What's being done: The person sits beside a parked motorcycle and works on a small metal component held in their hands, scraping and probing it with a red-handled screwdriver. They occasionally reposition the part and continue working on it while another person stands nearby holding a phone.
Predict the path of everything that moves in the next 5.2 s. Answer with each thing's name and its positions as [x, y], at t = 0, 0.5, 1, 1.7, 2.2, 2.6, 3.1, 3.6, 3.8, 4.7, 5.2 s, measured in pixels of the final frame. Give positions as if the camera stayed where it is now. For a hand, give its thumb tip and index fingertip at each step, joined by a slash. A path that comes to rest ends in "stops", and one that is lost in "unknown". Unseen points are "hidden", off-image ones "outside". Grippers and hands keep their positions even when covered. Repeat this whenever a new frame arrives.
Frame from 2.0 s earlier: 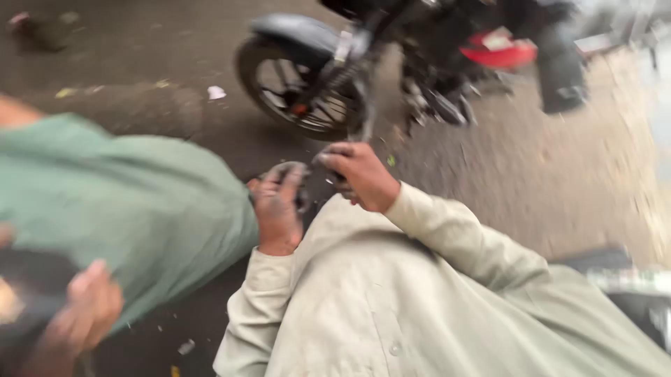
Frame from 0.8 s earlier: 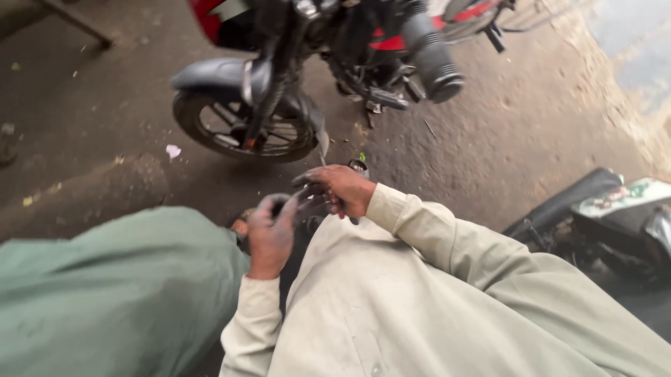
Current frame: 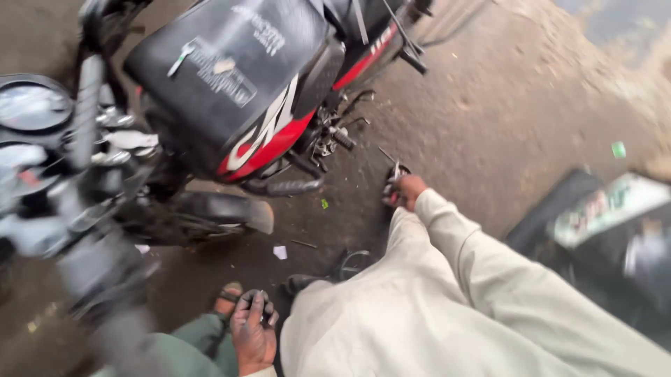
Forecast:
small dark metal component: [265, 312] [303, 285] [305, 273] [310, 251] [303, 264] [303, 275] [304, 289] [305, 304] [312, 323] [335, 329] [342, 329]
red-handled screwdriver: [395, 174] [346, 153] [406, 151] hidden hidden hidden hidden hidden hidden hidden hidden
dirty grey-white rag: [326, 143] [326, 143] [323, 173] [312, 264] [258, 280] [260, 288] [259, 308] [252, 376] outside [302, 364] [315, 375]
left hand: [261, 296]/[261, 295] [303, 280]/[303, 280] [313, 308]/[313, 304] [308, 238]/[311, 236] [301, 256]/[304, 251] [299, 251]/[304, 244] [310, 260]/[315, 253] [304, 301]/[308, 296] [313, 323]/[313, 320] [335, 329]/[336, 325] [338, 329]/[341, 324]
right hand: [393, 182]/[391, 175] [347, 160]/[351, 154] [333, 138]/[336, 136] [323, 236]/[319, 232] [314, 256]/[308, 248] [312, 248]/[308, 242] [313, 267]/[307, 261] [307, 289]/[298, 286] [319, 307]/[312, 303] [333, 318]/[334, 321] [335, 313]/[327, 310]

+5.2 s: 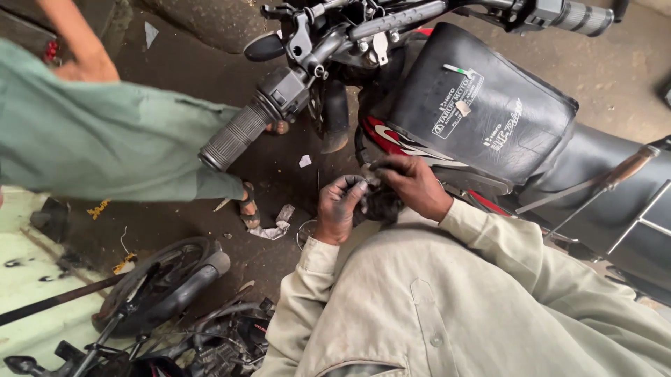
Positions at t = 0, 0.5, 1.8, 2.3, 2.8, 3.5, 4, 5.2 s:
small dark metal component: [366, 188] [362, 186] [364, 199] [356, 202] [358, 201] [354, 200] [356, 198] [358, 192]
dirty grey-white rag: [380, 197] [378, 193] [376, 204] [372, 203] [372, 200] [377, 198] [377, 201] [383, 211]
left hand: [364, 185]/[367, 185] [355, 180]/[359, 173] [357, 186]/[361, 183] [351, 189]/[356, 192] [355, 190]/[360, 191] [349, 188]/[355, 186] [352, 191]/[358, 186] [356, 192]/[355, 186]
right hand: [380, 174]/[372, 165] [377, 193]/[370, 179] [368, 198]/[362, 183] [365, 198]/[359, 181] [365, 197]/[364, 186] [367, 195]/[367, 176] [368, 193]/[364, 174] [376, 175]/[365, 163]

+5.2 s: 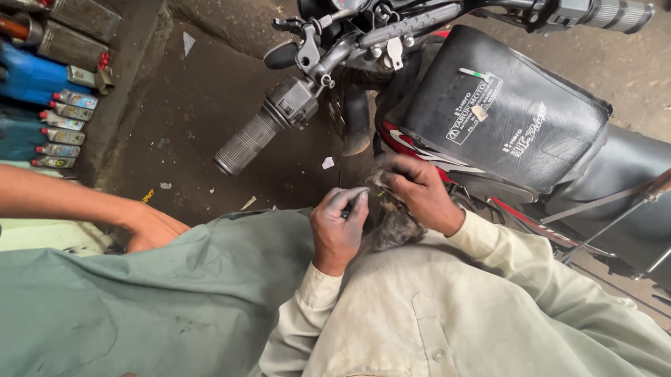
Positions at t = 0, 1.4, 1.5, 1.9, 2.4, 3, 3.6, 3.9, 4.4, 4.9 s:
small dark metal component: [367, 195] [357, 204] [358, 204] [357, 207] [359, 207] [364, 205] stops
right hand: [387, 179]/[376, 167] [378, 203]/[373, 193] [377, 196]/[372, 188] [379, 201]/[374, 189] [375, 212]/[376, 195] [378, 185]/[380, 182] [374, 195]/[369, 193] [375, 194]/[369, 195] [374, 207]/[375, 188] [375, 194]/[373, 195]

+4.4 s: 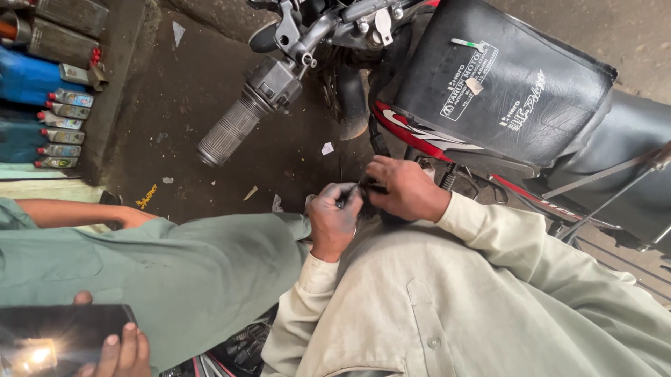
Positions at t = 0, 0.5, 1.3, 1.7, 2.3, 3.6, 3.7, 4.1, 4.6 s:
small dark metal component: [354, 194] [359, 192] hidden hidden [372, 179] [407, 133] [404, 139] [399, 135] [400, 134]
dirty grey-white rag: [388, 209] [384, 208] [373, 202] [354, 206] [341, 216] [634, 112] [622, 131] [599, 139] [578, 153]
left hand: [358, 190]/[356, 188] [355, 186]/[362, 188] [367, 186]/[367, 181] [374, 167]/[383, 164] [367, 174]/[374, 172] [407, 116]/[432, 109] [410, 123]/[431, 107] [402, 117]/[422, 105] [390, 121]/[408, 114]
right hand: [371, 196]/[371, 176] [371, 183]/[369, 184] [381, 169]/[381, 172] [380, 166]/[377, 161] [367, 168]/[372, 171] outside outside [667, 84]/[670, 84] [670, 85]/outside

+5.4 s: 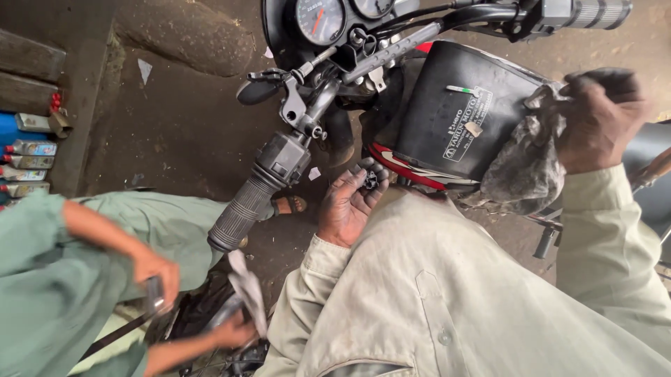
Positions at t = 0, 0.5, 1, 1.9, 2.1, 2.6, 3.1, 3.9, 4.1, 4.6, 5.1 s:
small dark metal component: [370, 180] [368, 187] [370, 191] [372, 194] [372, 193] [369, 193] [368, 191] [355, 192] [353, 191] [347, 196] [351, 197]
left hand: [361, 173]/[369, 164] [362, 185]/[368, 165] [367, 200]/[370, 162] [362, 191]/[369, 187] [366, 190]/[371, 188] [364, 191]/[368, 191] [366, 192]/[370, 189] [341, 176]/[349, 176] [338, 177]/[348, 176] [335, 183]/[339, 178] [340, 186]/[345, 180]
right hand: [582, 80]/[591, 81] [439, 161]/[433, 162] [400, 182]/[395, 183] [382, 185]/[379, 184] [379, 186]/[377, 185] [376, 192]/[371, 186] [374, 194]/[373, 185] [368, 205]/[360, 183] [361, 206]/[356, 181] [417, 180]/[410, 176] [413, 189]/[398, 181]

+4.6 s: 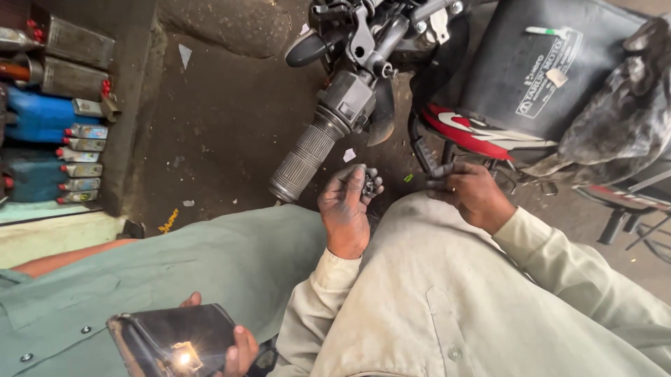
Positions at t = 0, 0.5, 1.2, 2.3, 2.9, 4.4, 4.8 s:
small dark metal component: [369, 186] [372, 187] [372, 190] [381, 197] [381, 199] [375, 207] [375, 207]
left hand: [358, 173]/[362, 168] [362, 175]/[367, 171] [364, 178]/[368, 171] [377, 184]/[374, 176] [377, 184]/[373, 176] [373, 192]/[369, 186] [370, 193]/[367, 186]
right hand: [443, 178]/[437, 173] [438, 185]/[423, 177] [425, 193]/[416, 189] [391, 212]/[389, 200] [387, 198]/[384, 197] [380, 204]/[379, 206] [380, 206]/[379, 208]

